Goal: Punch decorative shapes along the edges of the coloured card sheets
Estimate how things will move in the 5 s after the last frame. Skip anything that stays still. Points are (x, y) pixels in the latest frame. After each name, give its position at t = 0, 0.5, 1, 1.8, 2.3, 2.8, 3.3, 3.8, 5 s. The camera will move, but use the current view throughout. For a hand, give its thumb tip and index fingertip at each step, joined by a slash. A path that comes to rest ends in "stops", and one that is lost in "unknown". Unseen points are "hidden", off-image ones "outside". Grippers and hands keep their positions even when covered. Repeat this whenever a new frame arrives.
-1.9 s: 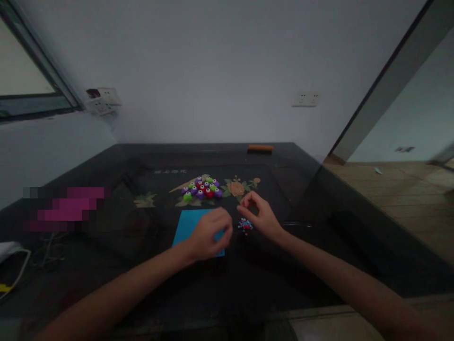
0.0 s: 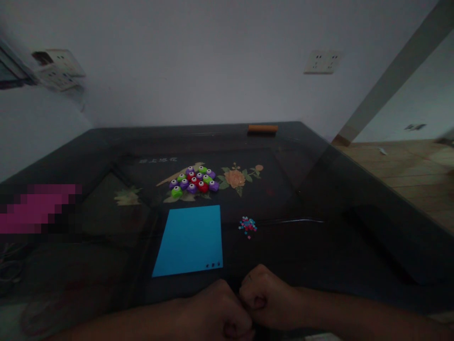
left hand: (243, 335)/(222, 333) (245, 340)/(222, 335) (243, 337)/(223, 336) (245, 338)/(223, 336) (242, 337)/(223, 337) (242, 339)/(222, 337) (241, 334)/(223, 336) (241, 334)/(223, 336) (198, 237)/(187, 248)
right hand: (252, 313)/(265, 308) (251, 314)/(265, 310) (251, 313)/(265, 309) (252, 315)/(266, 309) (253, 314)/(265, 309) (251, 315)/(265, 308) (251, 314)/(264, 310) (250, 314)/(263, 309) (243, 246)/(257, 253)

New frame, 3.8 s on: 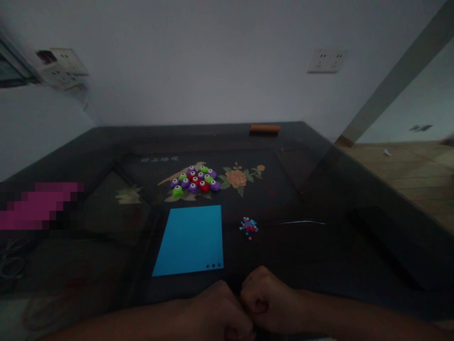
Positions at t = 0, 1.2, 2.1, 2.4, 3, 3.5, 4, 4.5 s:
blue card sheet: (192, 237) (192, 237) (192, 237) (192, 237) (192, 237) (192, 239) (189, 223) (190, 213)
left hand: (242, 336)/(223, 338) (198, 237)/(188, 248) (183, 228)/(185, 202) (183, 228)/(187, 205) (182, 228)/(185, 209) (177, 218)/(177, 215) (168, 206)/(166, 197) (181, 225)/(184, 208)
right hand: (251, 316)/(264, 311) (244, 246)/(258, 254) (202, 232)/(209, 202) (203, 232)/(208, 206) (204, 233)/(209, 207) (207, 222)/(211, 208) (211, 211)/(218, 216) (213, 205)/(217, 208)

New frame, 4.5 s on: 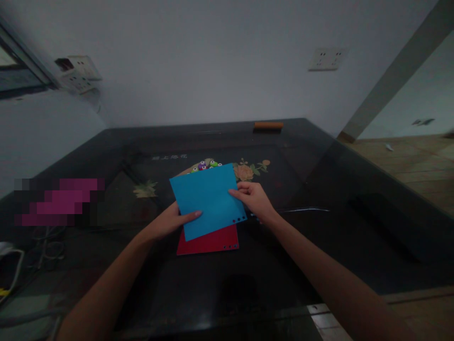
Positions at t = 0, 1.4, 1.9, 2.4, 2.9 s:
blue card sheet: (208, 200) (172, 168) (171, 168) (175, 169) (178, 172)
left hand: (200, 210)/(200, 197) (180, 187)/(175, 179) (177, 185)/(175, 179) (179, 186)/(175, 178) (186, 190)/(177, 199)
right hand: (229, 192)/(231, 195) (238, 179)/(235, 189) (224, 175)/(225, 178) (223, 182)/(226, 177) (229, 179)/(230, 176)

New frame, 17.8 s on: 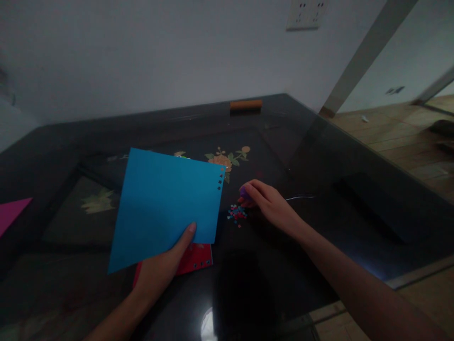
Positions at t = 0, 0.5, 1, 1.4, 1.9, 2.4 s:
blue card sheet: (170, 205) (176, 205) (195, 198) (204, 201) (209, 204) (211, 205)
purple craft punch: (245, 192) (246, 189) (255, 186) (263, 174) (276, 159) (275, 159)
left hand: (189, 230)/(180, 213) (190, 241)/(187, 230) (202, 229)/(195, 246) (206, 231)/(197, 245) (209, 233)/(201, 245) (210, 234)/(203, 245)
right hand: (244, 185)/(241, 194) (246, 185)/(240, 187) (248, 191)/(244, 182) (257, 177)/(260, 173) (273, 163)/(273, 156) (275, 162)/(275, 156)

